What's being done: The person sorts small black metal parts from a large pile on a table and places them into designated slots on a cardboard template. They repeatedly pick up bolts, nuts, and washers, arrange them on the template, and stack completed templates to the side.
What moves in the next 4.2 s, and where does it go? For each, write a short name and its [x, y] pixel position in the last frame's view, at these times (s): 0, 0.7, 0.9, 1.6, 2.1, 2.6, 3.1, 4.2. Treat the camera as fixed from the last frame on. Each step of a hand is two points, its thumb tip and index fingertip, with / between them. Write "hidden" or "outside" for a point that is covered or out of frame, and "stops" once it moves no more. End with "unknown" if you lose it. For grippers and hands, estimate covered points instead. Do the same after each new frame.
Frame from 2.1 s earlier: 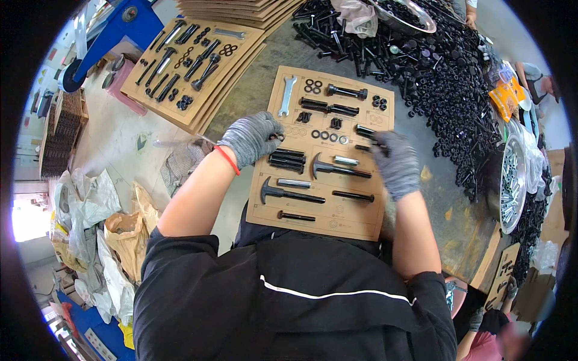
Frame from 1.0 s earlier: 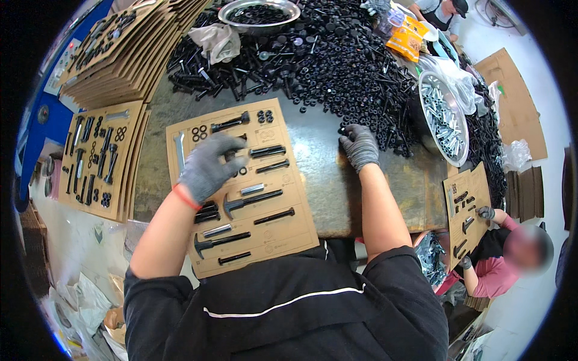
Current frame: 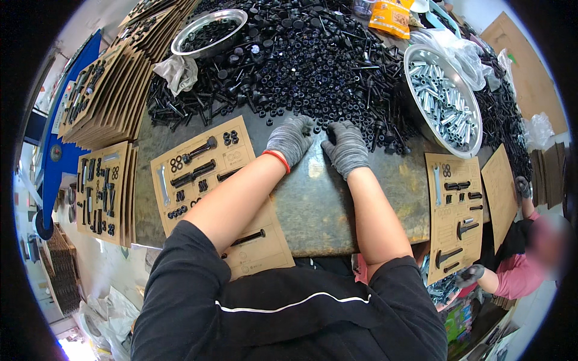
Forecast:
bunch of black nuts: [309, 128] [232, 152] stops
black hex nut: hidden hidden hidden hidden [281, 183] [268, 194] [261, 194] [261, 194]
pair of black hex nuts: hidden hidden hidden hidden hidden hidden [264, 241] [117, 173]
left hand: [311, 139]/[309, 127] [237, 153]/[235, 145] [237, 159]/[233, 152] [240, 160]/[238, 150] [191, 187]/[183, 176] [162, 203]/[157, 196] [160, 199]/[157, 195] [159, 214]/[166, 210]
right hand: [326, 143]/[332, 127] [330, 150]/[330, 142] [331, 150]/[332, 142] [332, 151]/[333, 142] [286, 183]/[284, 175] [275, 198]/[274, 189] [253, 256]/[251, 246] [268, 196]/[274, 175]

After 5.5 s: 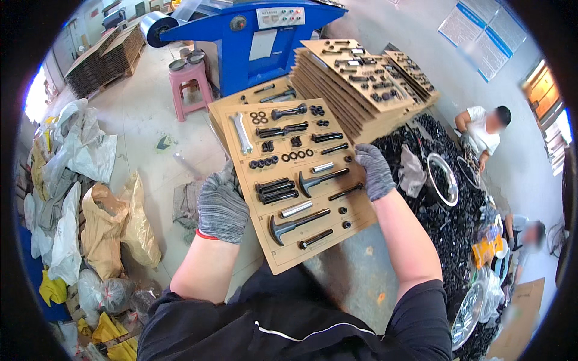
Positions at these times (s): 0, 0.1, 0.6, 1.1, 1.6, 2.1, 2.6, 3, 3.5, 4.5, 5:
cardboard template with hardware: [296, 176] [287, 163] [276, 136] [292, 139] stops
cardboard template with hardware: outside outside outside outside outside outside outside [369, 347] [360, 288] [349, 269] [349, 269]
black round-headed bolt: hidden hidden hidden hidden hidden hidden hidden hidden hidden [441, 302] [406, 316]
left hand: [224, 171]/[242, 157] [222, 163]/[237, 149] [217, 147]/[230, 136] [256, 181]/[248, 157] [389, 331]/[401, 316] [400, 357]/[410, 346] [401, 345]/[411, 333] [369, 333]/[377, 327] [320, 318]/[317, 316] [410, 236]/[418, 230] [409, 224]/[411, 225]
right hand: [354, 157]/[354, 145] [341, 141]/[342, 130] [317, 114]/[319, 107] [380, 211]/[381, 201] outside outside outside outside [327, 347]/[324, 338] [430, 299]/[436, 295] [398, 323]/[404, 318]

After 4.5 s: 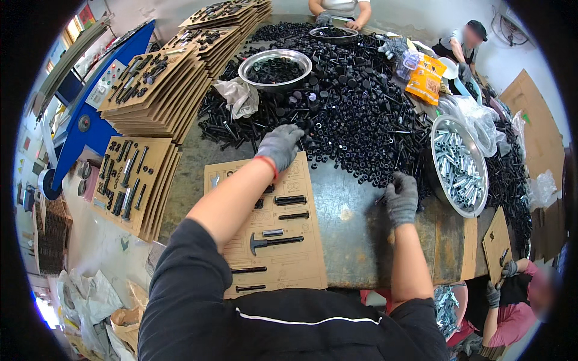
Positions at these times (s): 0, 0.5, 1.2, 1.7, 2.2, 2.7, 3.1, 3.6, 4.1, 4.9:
black round-headed bolt: [397, 183] [370, 226] [272, 167] [262, 168] stops
black round-headed bolt: hidden [300, 130] [263, 173] [259, 172] stops
bunch of black washers: hidden hidden hidden hidden hidden [289, 65] [268, 219] [262, 217] [255, 216] [263, 219]
left hand: [294, 146]/[300, 132] [290, 135]/[297, 134] [256, 175]/[253, 167] [239, 175]/[232, 155] [211, 193]/[206, 186] [212, 192]/[208, 187] [226, 212]/[222, 199] [251, 236]/[249, 216] [257, 244]/[258, 216] [256, 250]/[258, 219]
right hand: [391, 186]/[395, 176] [378, 235]/[382, 225] [290, 168]/[288, 160] [288, 171]/[285, 154] [278, 85]/[281, 78] [280, 73]/[282, 70] [264, 218]/[266, 214] [271, 230]/[269, 215] [277, 235]/[280, 217] [305, 64]/[299, 64]

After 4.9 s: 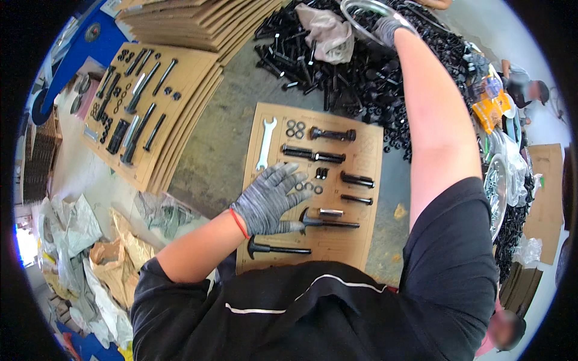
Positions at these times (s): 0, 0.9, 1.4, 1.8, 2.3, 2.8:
black washer: hidden [334, 179] [325, 187] stops
bunch of black bolts: hidden hidden hidden [299, 69] [286, 85] [249, 137]
bunch of black bolts: hidden hidden hidden [329, 89] [332, 102] [402, 201]
left hand: [297, 227]/[308, 191] [303, 227]/[315, 188] [307, 222]/[316, 185] [297, 76]/[303, 64] [284, 80]/[282, 70] [245, 144]/[241, 141]
right hand: [392, 29]/[383, 25] [336, 176]/[337, 173] [327, 188]/[330, 181] [337, 98]/[330, 90] [344, 106]/[340, 95] [400, 213]/[406, 204]

